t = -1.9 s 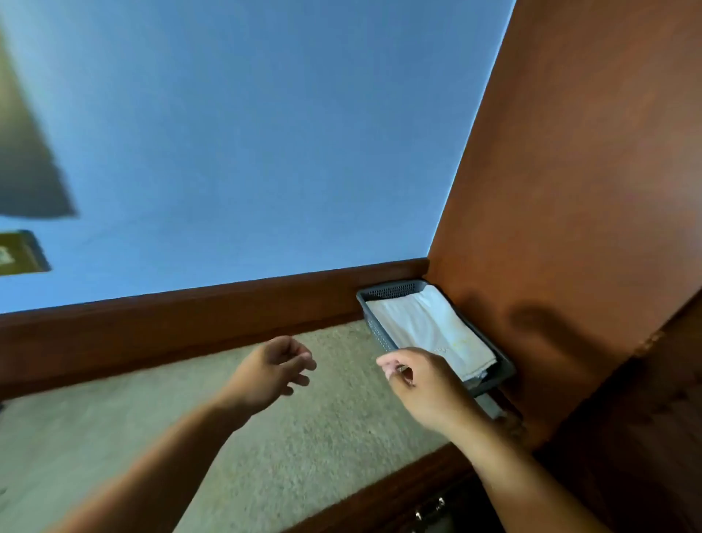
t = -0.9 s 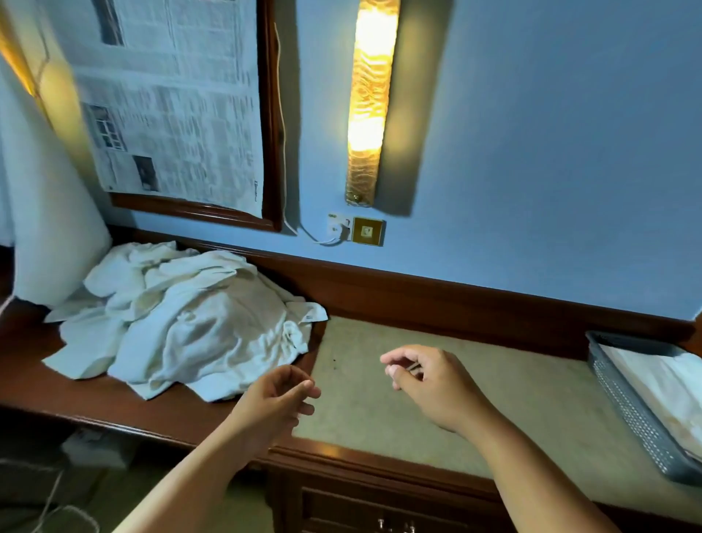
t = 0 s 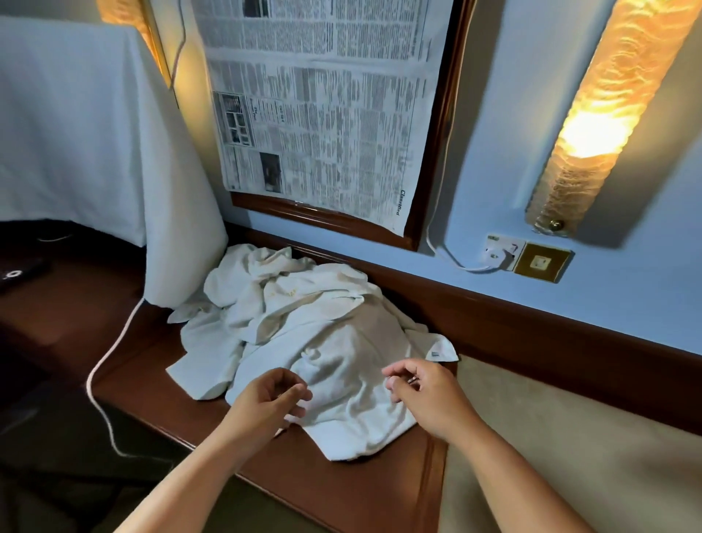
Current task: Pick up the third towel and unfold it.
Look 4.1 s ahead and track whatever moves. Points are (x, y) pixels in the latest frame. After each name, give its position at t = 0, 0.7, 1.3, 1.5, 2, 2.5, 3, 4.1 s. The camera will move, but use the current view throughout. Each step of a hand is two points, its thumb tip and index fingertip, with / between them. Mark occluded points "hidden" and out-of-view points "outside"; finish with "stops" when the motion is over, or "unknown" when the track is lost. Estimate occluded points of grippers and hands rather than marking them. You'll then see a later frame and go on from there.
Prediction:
white towel: (296, 313) (296, 313) (273, 318) (266, 322) (276, 316) (288, 317) (278, 323) (308, 300)
left hand: (301, 384)/(303, 391) (275, 323)/(263, 313) (238, 294)/(246, 288) (230, 306)/(228, 298) (256, 247)/(267, 232) (263, 239)/(265, 248) (263, 255)/(274, 249) (298, 243)/(289, 241)
right hand: (391, 381)/(383, 379) (346, 327)/(338, 322) (257, 293)/(251, 284) (261, 270)/(258, 268) (263, 263)/(279, 240) (308, 275)/(328, 249) (265, 263)/(276, 264) (341, 208)/(341, 212)

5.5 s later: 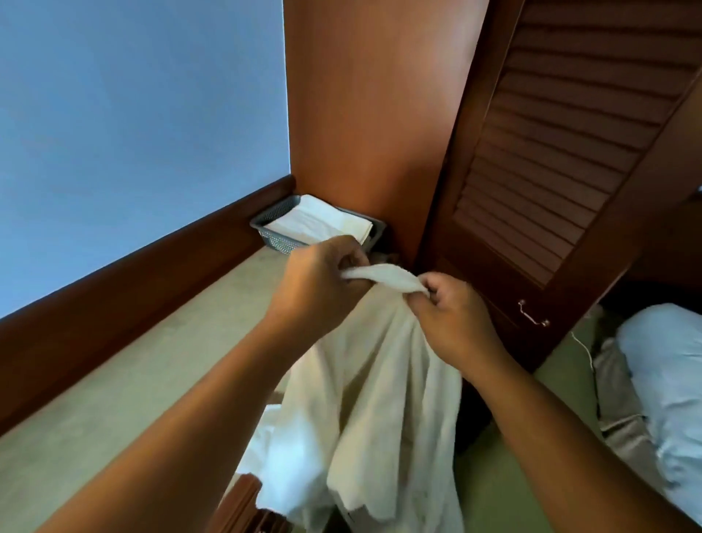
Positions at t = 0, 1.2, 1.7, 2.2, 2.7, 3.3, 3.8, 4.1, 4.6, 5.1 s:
white towel: (373, 407) (475, 353) (469, 411) (413, 461) (412, 455) (411, 503) (406, 501) (402, 490) (388, 499) (393, 451)
left hand: (374, 277)/(363, 274) (386, 299)/(399, 298) (392, 334)/(408, 329) (346, 415)/(344, 405) (356, 409)/(321, 391) (336, 416)/(302, 404) (314, 415)/(289, 403) (306, 409)/(292, 390) (312, 414)/(315, 397) (295, 394)/(302, 372)
right hand: (406, 290)/(404, 302) (461, 272)/(467, 273) (431, 303)/(434, 301) (359, 368)/(354, 369) (344, 367)/(337, 367) (346, 397)/(343, 402) (354, 416)/(343, 408) (350, 424)/(354, 397) (353, 388)/(344, 386) (360, 377)/(349, 374)

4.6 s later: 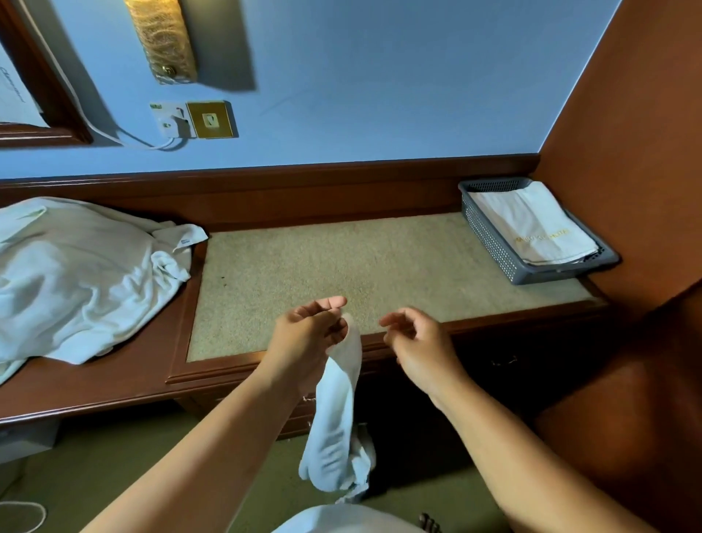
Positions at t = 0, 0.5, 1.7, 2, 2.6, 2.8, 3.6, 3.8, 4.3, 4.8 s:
white towel: (336, 418) (364, 392) (331, 413) (359, 387) (367, 412) (423, 387) (581, 340) (579, 319) (619, 302) (621, 262)
left hand: (338, 315)/(346, 305) (332, 287)/(344, 274) (351, 347)/(359, 346) (337, 386)/(312, 392) (390, 329)/(384, 336) (388, 374)/(376, 371) (460, 349)/(450, 359) (451, 228)/(463, 243) (599, 130)/(580, 146) (670, 80)/(633, 68)
right hand: (388, 335)/(379, 324) (394, 326)/(382, 312) (365, 371)/(367, 308) (432, 274)/(435, 278) (381, 341)/(382, 345) (491, 269)/(480, 282) (677, 237)/(681, 233) (676, 220)/(679, 212) outside/(685, 170) (678, 80)/(684, 75)

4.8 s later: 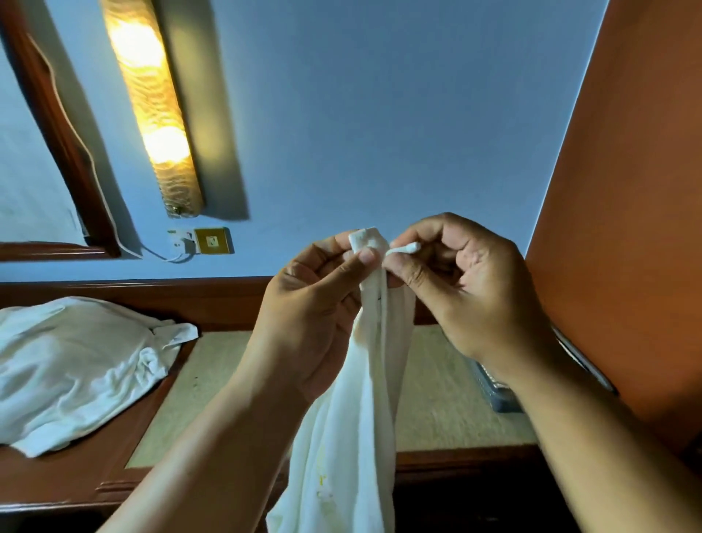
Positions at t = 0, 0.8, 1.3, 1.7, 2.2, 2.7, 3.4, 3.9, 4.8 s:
white towel: (356, 412) (398, 340) (331, 293) (279, 290) (247, 396) outside outside outside (260, 517)
left hand: (375, 257)/(371, 242) (381, 191)/(364, 175) (345, 188)/(339, 182) (280, 219)/(254, 242) (285, 306)/(237, 320) outside outside outside (137, 510)/(142, 508)
right hand: (391, 255)/(397, 251) (391, 198)/(398, 178) (348, 121)/(358, 116) (319, 152)/(290, 125) (349, 225)/(322, 230) (539, 428)/(466, 425) outside (293, 483)/(272, 493) (373, 379)/(398, 388)

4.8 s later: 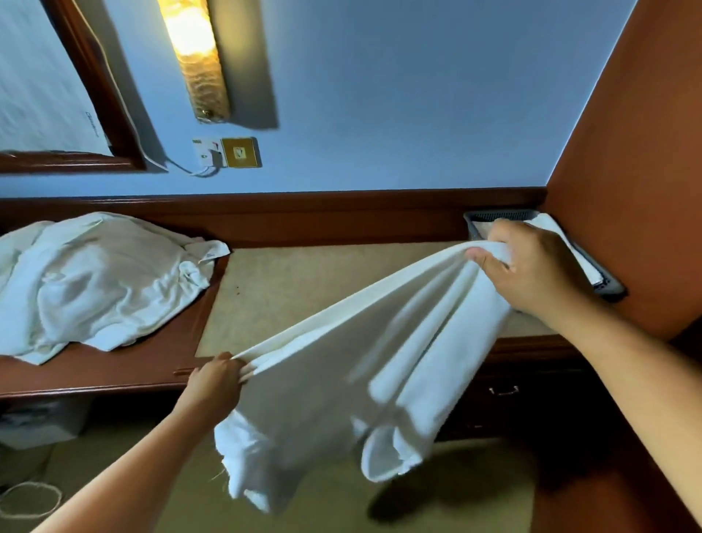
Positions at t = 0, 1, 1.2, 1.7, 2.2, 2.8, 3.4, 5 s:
white towel: (362, 368) (450, 389) (468, 398) (501, 408) (449, 443) (523, 400) (469, 369) hidden
left hand: (240, 375)/(242, 375) (366, 396)/(368, 380) (439, 361)/(430, 349) (445, 362)/(452, 372) (507, 339)/(500, 346) (500, 346)/(476, 334) (325, 395)/(318, 407) unknown
right hand: (471, 252)/(497, 256) (465, 323)/(462, 318) (440, 322)/(438, 317) (525, 296)/(529, 295) (497, 372)/(492, 346) (528, 276)/(514, 293) (600, 203)/(572, 211) unknown

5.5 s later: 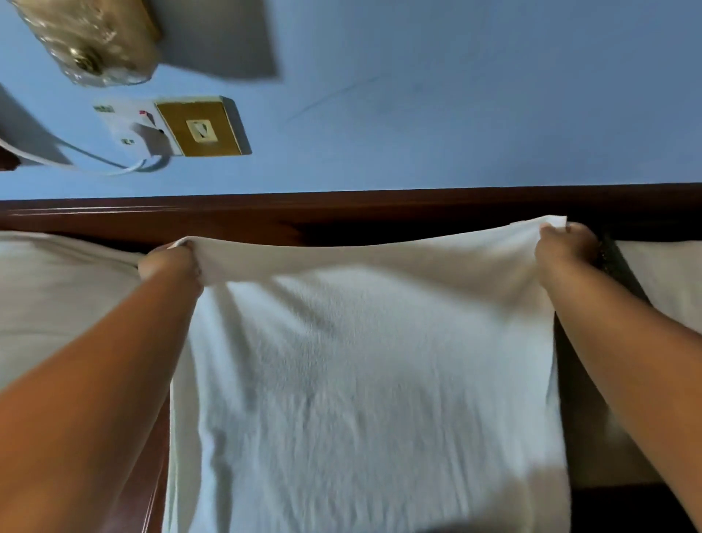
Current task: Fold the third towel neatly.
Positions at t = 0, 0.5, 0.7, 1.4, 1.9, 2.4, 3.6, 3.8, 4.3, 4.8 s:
white towel: hidden (370, 361) (375, 358) (370, 382) (400, 420) (438, 442) (425, 462) (444, 478) (396, 411) (390, 406)

